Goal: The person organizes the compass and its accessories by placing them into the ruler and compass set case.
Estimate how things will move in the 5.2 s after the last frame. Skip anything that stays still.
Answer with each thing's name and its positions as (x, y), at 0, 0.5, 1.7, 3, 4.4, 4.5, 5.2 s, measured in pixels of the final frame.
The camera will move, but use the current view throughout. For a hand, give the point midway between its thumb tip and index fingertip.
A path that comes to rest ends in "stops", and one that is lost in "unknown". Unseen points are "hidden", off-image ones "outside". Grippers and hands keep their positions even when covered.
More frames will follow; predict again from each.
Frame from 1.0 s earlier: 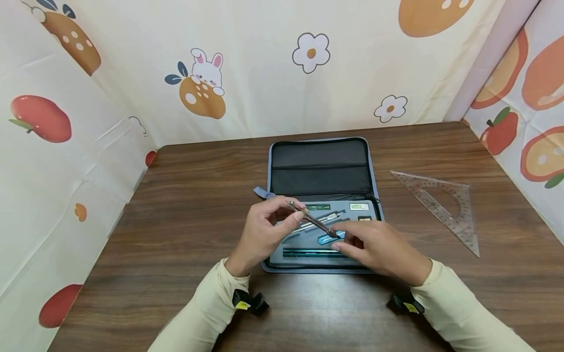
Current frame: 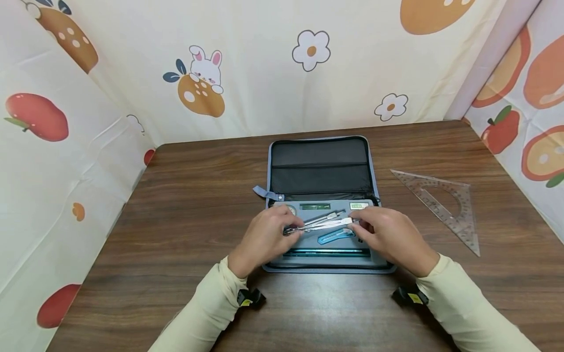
clear plastic set square: (448, 200) (448, 200) (448, 200) (443, 194) (351, 203) (348, 208) (349, 203)
left hand: (303, 231) (301, 235) (300, 239) (297, 238) (296, 213) (297, 216) (294, 217)
right hand: (351, 225) (347, 223) (364, 212) (441, 212) (370, 228) (364, 232) (367, 217)

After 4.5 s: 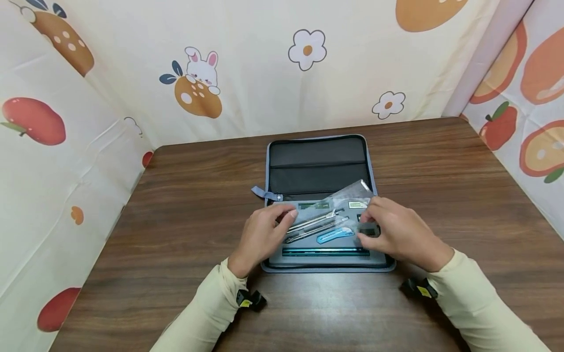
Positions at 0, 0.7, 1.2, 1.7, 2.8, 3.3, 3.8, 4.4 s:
clear plastic set square: (345, 207) (347, 202) (351, 203) (361, 195) (379, 178) (374, 179) (361, 180) (350, 177)
blue zippered compass set case: (323, 200) (323, 200) (323, 200) (323, 200) (324, 210) (335, 239) (340, 244) (340, 243)
left hand: (296, 216) (292, 217) (294, 216) (297, 211) (302, 224) (309, 250) (283, 205) (278, 201)
right hand: (363, 231) (365, 216) (376, 207) (391, 195) (408, 180) (404, 178) (393, 174) (377, 174)

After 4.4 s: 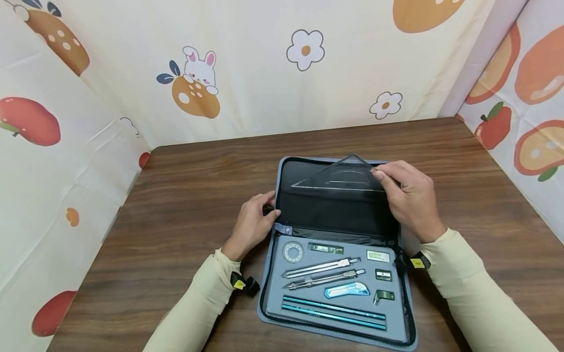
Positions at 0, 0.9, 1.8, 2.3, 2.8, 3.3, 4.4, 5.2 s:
clear plastic set square: (351, 176) (345, 181) (338, 190) (339, 192) (333, 181) (333, 181) (333, 181) hidden
blue zippered compass set case: (339, 242) (340, 242) (339, 242) (339, 242) (336, 237) (330, 223) (329, 206) (330, 225)
left hand: (277, 201) (276, 205) (276, 205) (276, 205) (272, 202) (269, 190) (267, 180) (270, 209)
right hand: (376, 173) (371, 178) (362, 195) (361, 197) (373, 187) (396, 178) (398, 173) (389, 211)

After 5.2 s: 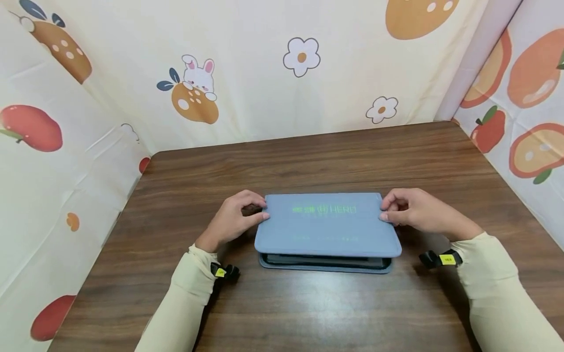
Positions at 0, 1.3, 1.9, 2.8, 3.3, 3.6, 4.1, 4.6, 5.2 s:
blue zippered compass set case: (326, 228) (328, 225) (327, 222) (323, 210) (322, 208) stops
left hand: (267, 212) (310, 247) (309, 244) (306, 232) (305, 227) unknown
right hand: (384, 214) (381, 194) (384, 198) (396, 229) (402, 242) (395, 248) (380, 241) (366, 238) (357, 233)

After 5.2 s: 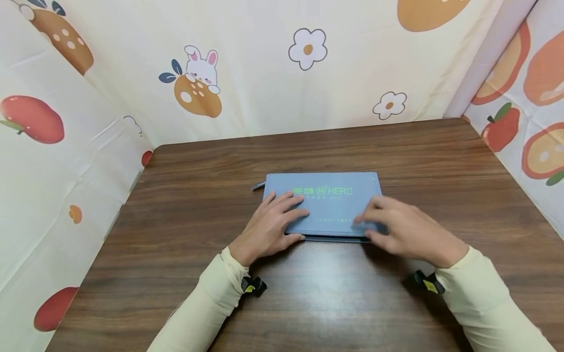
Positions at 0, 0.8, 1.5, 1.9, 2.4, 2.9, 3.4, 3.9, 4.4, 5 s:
left hand: (307, 225) (348, 245) (364, 242) (369, 240) (369, 240) (365, 232) (319, 231) (278, 230) (255, 212) (255, 203)
right hand: (362, 232) (370, 218) (370, 219) (372, 218) (371, 219) (371, 219) (370, 220) (369, 220) (367, 219) (363, 217)

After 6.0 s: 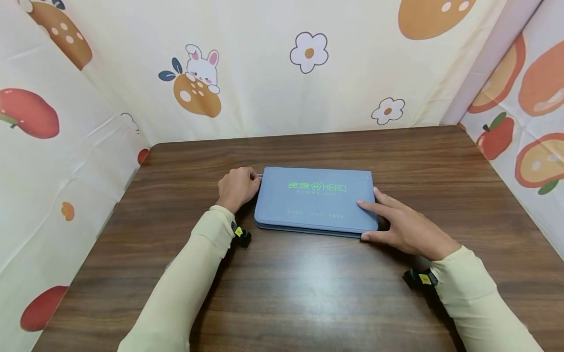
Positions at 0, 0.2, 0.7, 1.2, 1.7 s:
blue zippered compass set case: (316, 200) (316, 200) (317, 201) (317, 200) (308, 184)
left hand: (258, 179) (257, 179) (305, 207) (312, 218) (304, 202)

